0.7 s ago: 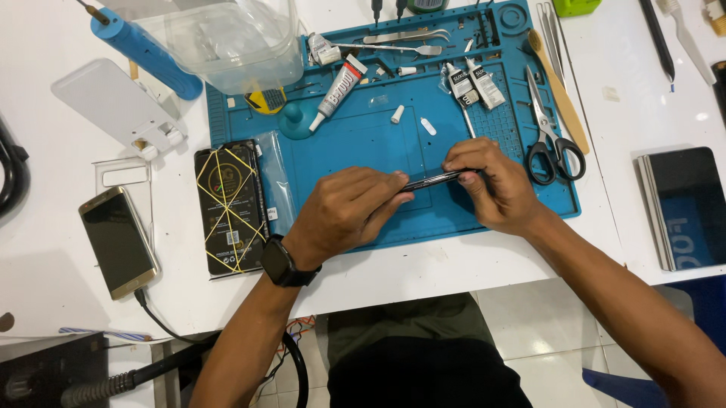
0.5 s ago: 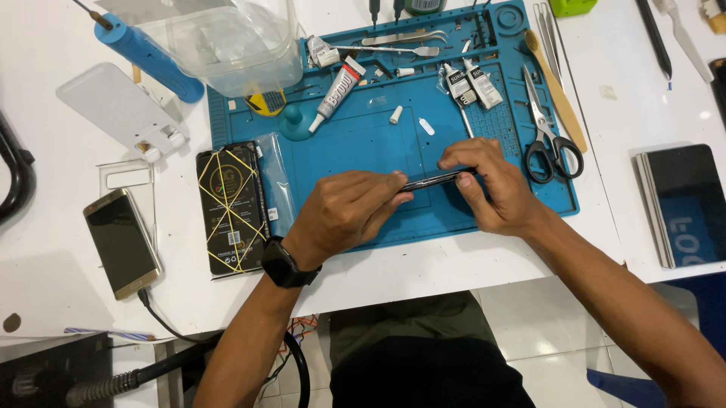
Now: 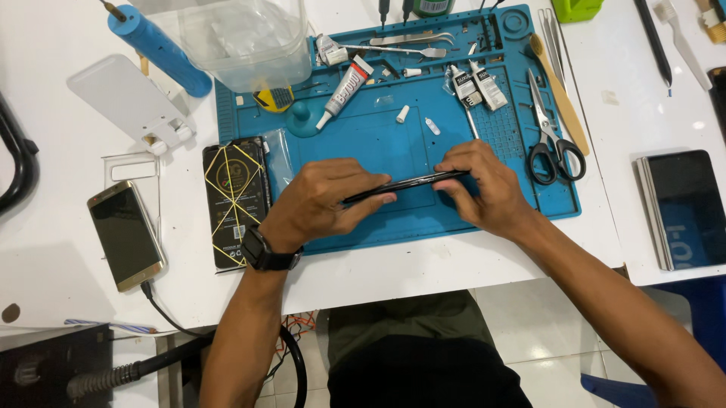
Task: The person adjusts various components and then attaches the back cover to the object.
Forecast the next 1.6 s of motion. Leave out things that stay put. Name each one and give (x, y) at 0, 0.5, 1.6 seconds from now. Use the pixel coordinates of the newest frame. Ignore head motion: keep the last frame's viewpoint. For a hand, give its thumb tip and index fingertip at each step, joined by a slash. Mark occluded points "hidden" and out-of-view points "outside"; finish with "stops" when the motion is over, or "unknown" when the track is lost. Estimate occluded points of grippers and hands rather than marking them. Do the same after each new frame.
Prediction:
black smartphone: (406, 184) (406, 174) (401, 161)
left hand: (390, 197)/(392, 185) (367, 192)/(376, 173) (351, 172)/(365, 156)
right hand: (436, 178)/(440, 169) (438, 171)/(442, 163) (437, 156)/(432, 136)

